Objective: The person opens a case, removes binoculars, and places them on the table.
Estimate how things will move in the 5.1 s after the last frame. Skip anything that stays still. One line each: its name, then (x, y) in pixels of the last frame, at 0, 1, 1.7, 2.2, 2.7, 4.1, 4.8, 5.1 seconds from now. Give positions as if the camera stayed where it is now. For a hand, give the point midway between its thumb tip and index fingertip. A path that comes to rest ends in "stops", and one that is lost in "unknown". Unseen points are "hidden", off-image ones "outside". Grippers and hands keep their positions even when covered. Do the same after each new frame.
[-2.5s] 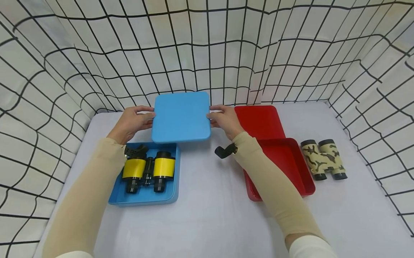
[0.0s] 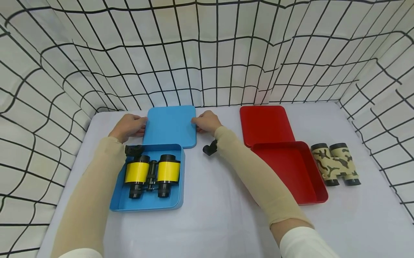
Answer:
left hand: (138, 119) (130, 120) (120, 131) (118, 135) (108, 140) (105, 155) (108, 160) (109, 164)
right hand: (187, 123) (188, 121) (186, 124) (183, 128) (177, 133) (163, 142) (154, 147) (151, 151)

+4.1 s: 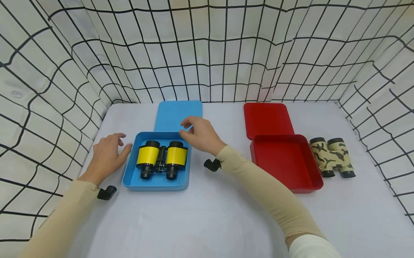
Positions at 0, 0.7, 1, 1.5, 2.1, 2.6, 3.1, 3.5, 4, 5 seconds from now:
left hand: (121, 140) (124, 145) (125, 148) (124, 151) (125, 153) stops
right hand: (174, 129) (166, 134) (163, 137) (159, 140) (157, 145) (152, 152) (149, 161) (147, 161) (149, 162) (150, 163)

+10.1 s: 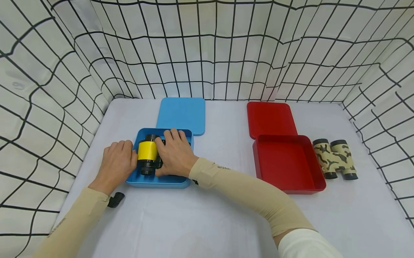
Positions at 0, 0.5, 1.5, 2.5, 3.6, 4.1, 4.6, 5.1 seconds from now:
yellow and black binoculars: (161, 154) (161, 154) (162, 151) (162, 151) (164, 148) (165, 147) (166, 148) (170, 147)
right hand: (149, 157) (149, 157) (150, 154) (151, 153) (153, 151) (153, 151) (154, 152) (158, 151)

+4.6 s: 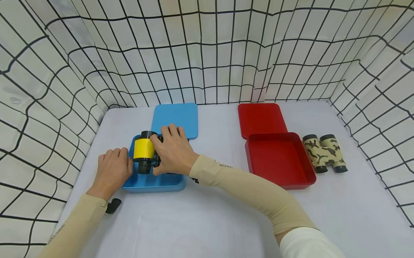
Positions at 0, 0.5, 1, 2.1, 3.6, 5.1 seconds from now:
yellow and black binoculars: (158, 152) (162, 151) (165, 152) (171, 152) (179, 151) (192, 150)
right hand: (147, 156) (151, 155) (154, 156) (160, 156) (169, 155) (181, 153)

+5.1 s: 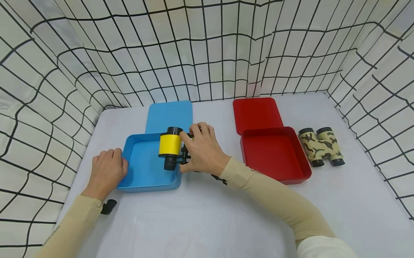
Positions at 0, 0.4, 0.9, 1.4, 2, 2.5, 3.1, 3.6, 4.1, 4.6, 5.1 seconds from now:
yellow and black binoculars: (184, 148) (188, 148) (192, 147) (197, 147) (201, 147) (203, 147) (205, 148) (206, 149) (206, 152) stops
right hand: (173, 152) (176, 151) (180, 150) (185, 149) (189, 149) (191, 150) (193, 150) (194, 152) (194, 155) stops

